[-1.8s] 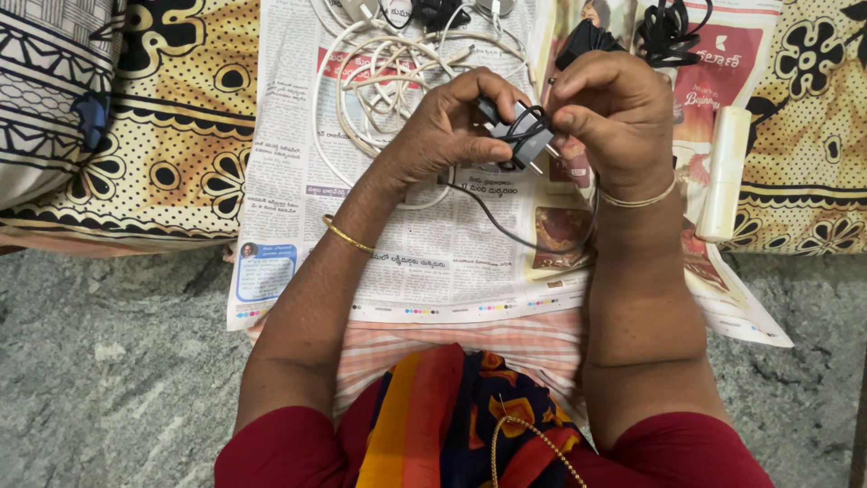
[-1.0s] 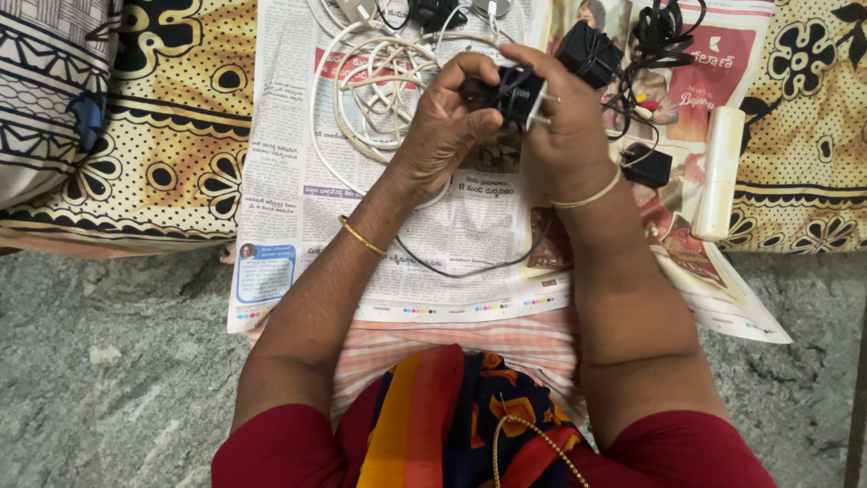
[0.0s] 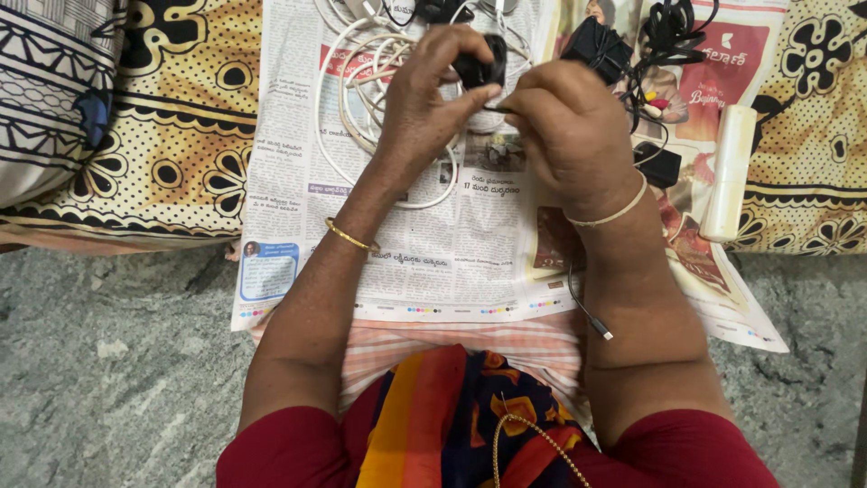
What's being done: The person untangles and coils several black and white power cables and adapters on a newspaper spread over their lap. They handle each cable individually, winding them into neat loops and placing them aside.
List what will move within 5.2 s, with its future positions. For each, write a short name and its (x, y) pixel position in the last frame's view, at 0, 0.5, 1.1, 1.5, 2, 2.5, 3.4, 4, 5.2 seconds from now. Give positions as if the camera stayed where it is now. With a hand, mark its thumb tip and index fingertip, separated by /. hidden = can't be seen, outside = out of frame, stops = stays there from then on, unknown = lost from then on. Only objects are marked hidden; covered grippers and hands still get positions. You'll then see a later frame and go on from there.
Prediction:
black charger with cord: (481, 61) (523, 96) (529, 81) (498, 49) (508, 73) (517, 80) (513, 84) (516, 84) (519, 59)
left hand: (505, 90)/(489, 58) (509, 113)/(500, 89) (510, 106)/(501, 74) (510, 81)/(491, 46) (509, 98)/(496, 69) (505, 106)/(486, 33) (509, 111)/(488, 33) (499, 110)/(488, 41) (525, 103)/(496, 42)
right hand: (512, 115)/(512, 99) (564, 71)/(555, 76) (536, 95)/(520, 73) (490, 125)/(499, 105) (536, 95)/(550, 85) (556, 89)/(545, 43) (526, 111)/(547, 67) (560, 92)/(563, 64) (517, 104)/(505, 84)

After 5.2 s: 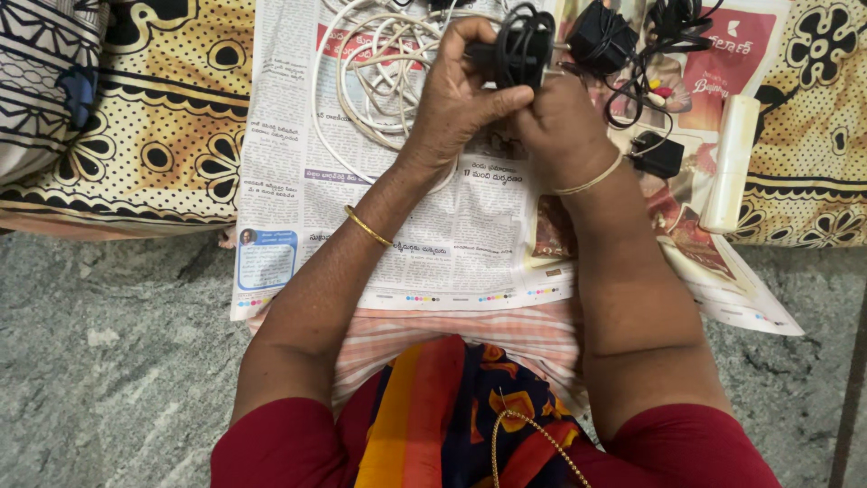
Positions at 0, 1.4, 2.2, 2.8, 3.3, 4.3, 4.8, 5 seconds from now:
black charger with cord: (520, 52) (628, 15) hidden hidden hidden hidden hidden hidden
cream USB cable: (379, 75) (379, 75) (379, 75) (379, 75) (379, 75) (379, 75) (443, 97) (549, 74)
tangled white cable: (363, 98) (363, 98) (363, 98) (363, 98) (363, 98) (363, 98) (439, 120) (499, 105)
left hand: (526, 96)/(496, 34) (503, 65)/(487, 10) (421, 16)/outside outside/(374, 4) (373, 2)/(381, 1) outside/(370, 16) outside/(344, 18) (338, 1)/(341, 35)
right hand: (517, 97)/(505, 77) (661, 3)/outside unknown

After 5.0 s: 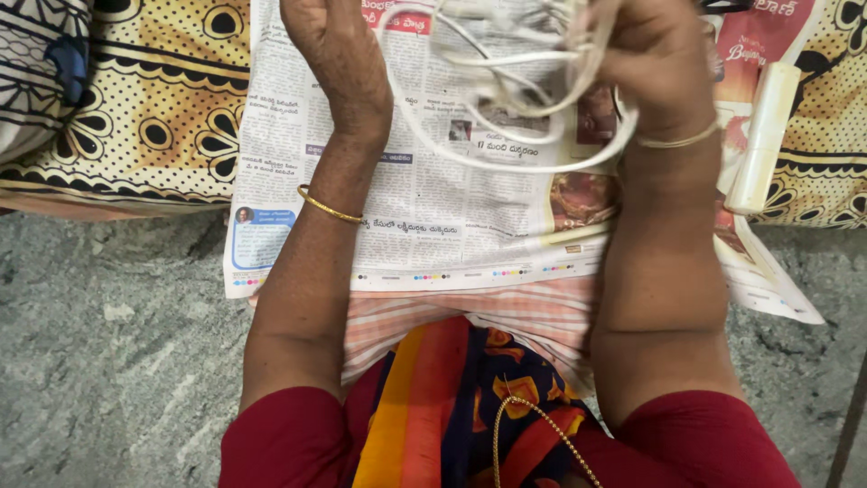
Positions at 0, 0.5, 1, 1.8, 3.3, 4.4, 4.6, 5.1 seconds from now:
cream USB cable: (562, 54) (614, 23) (567, 9) (498, 31) (412, 78) (475, 84) (484, 96) (593, 16)
tangled white cable: (508, 88) (600, 90) (510, 117) (505, 106) stops
left hand: outside/(343, 16) (485, 47)/(515, 16) (508, 26)/outside outside outside (442, 14)/(457, 15) (450, 5)/outside (528, 66)/(536, 17)
right hand: (581, 59)/(578, 43) outside/(670, 7) (592, 28)/outside (547, 47)/outside outside outside/(693, 11) outside/(638, 20) (610, 41)/(599, 37)

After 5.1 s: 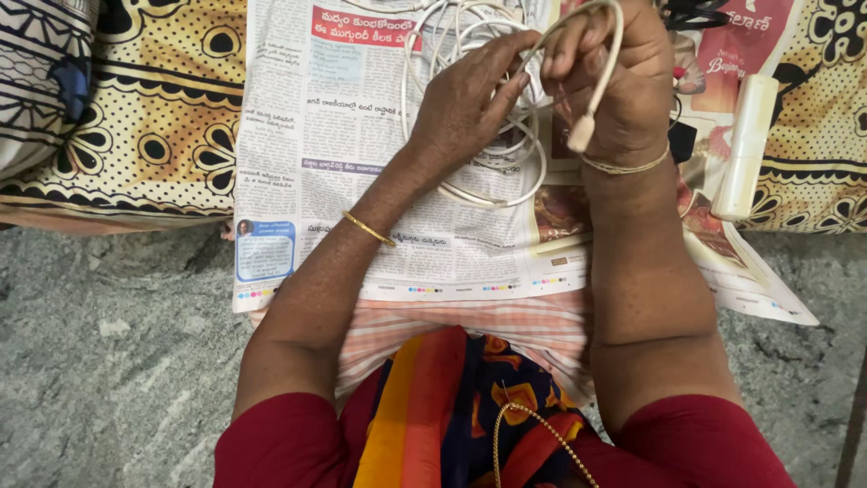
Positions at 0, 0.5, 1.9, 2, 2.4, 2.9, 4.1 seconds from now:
cream USB cable: (583, 27) (526, 23) (520, 38) (516, 48) (507, 41) (536, 38) (532, 43)
left hand: (521, 75)/(528, 28) (468, 24)/outside (481, 34)/(503, 42) (494, 43)/(503, 50) (519, 62)/(506, 54) (526, 80)/(511, 4) (469, 37)/outside
right hand: (599, 51)/(588, 47) (598, 72)/(551, 71) (525, 85)/(529, 37) (532, 87)/(545, 9) (518, 64)/(525, 37) (599, 8)/(592, 25) (579, 29)/(563, 40)

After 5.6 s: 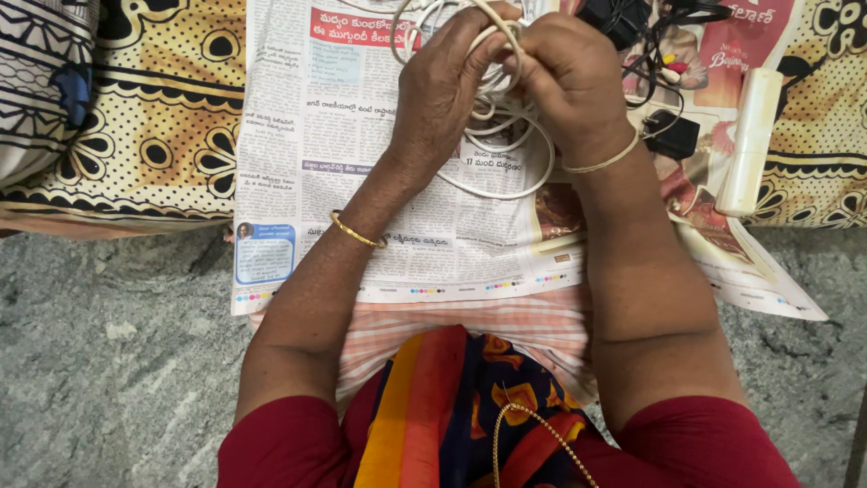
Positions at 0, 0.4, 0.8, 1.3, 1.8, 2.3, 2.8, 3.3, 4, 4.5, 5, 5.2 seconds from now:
cream USB cable: (497, 41) (487, 41) (480, 28) (510, 28) (543, 12) (562, 20) (559, 20) (493, 15) (468, 37) (475, 53) (508, 78) (516, 34)
left hand: (502, 43)/(506, 8) (487, 31)/(489, 18) (471, 21)/(485, 17) (501, 44)/(510, 33) (517, 59)/(527, 10) (526, 76)/(532, 10) (516, 68)/(524, 6) (440, 3)/(481, 15) outside outside/(394, 22) (503, 86)/(498, 98) (498, 52)/(493, 50)
right hand: (515, 51)/(510, 50) (507, 67)/(513, 38) (564, 9)/outside (540, 47)/(539, 46) (579, 22)/(571, 20) (580, 30)/(573, 18) (546, 46)/(553, 27) (511, 80)/(515, 19) (521, 68)/(526, 64) (581, 24)/(574, 16) outside/(590, 7) (593, 15)/(586, 20)

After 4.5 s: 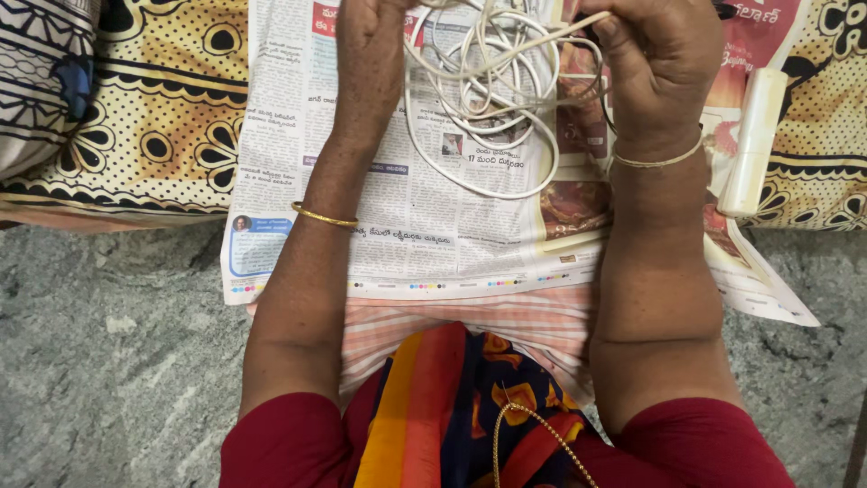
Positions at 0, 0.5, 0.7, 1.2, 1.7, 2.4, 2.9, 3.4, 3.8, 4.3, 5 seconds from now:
cream USB cable: (488, 47) (520, 75) (530, 29) (515, 19) (492, 24) (465, 21) (519, 30) (496, 28) (497, 49) (505, 74) (482, 52)
left hand: outside/(405, 14) (515, 82)/(509, 94) (510, 47)/(504, 45) (488, 28)/(497, 24) (444, 2)/(487, 15) outside/(418, 37) (514, 34)/(515, 28) outside/(479, 9) outside/(475, 35) (470, 6)/(493, 58) outside/(467, 30)
right hand: (598, 20)/(592, 12) outside/(607, 3) (611, 12)/(603, 17) (575, 26)/(557, 38) (483, 84)/(487, 69) (621, 1)/(611, 45) (542, 71)/(523, 79) (498, 96)/(501, 92) (537, 62)/(544, 35) (527, 61)/(513, 47) (503, 81)/(493, 58)

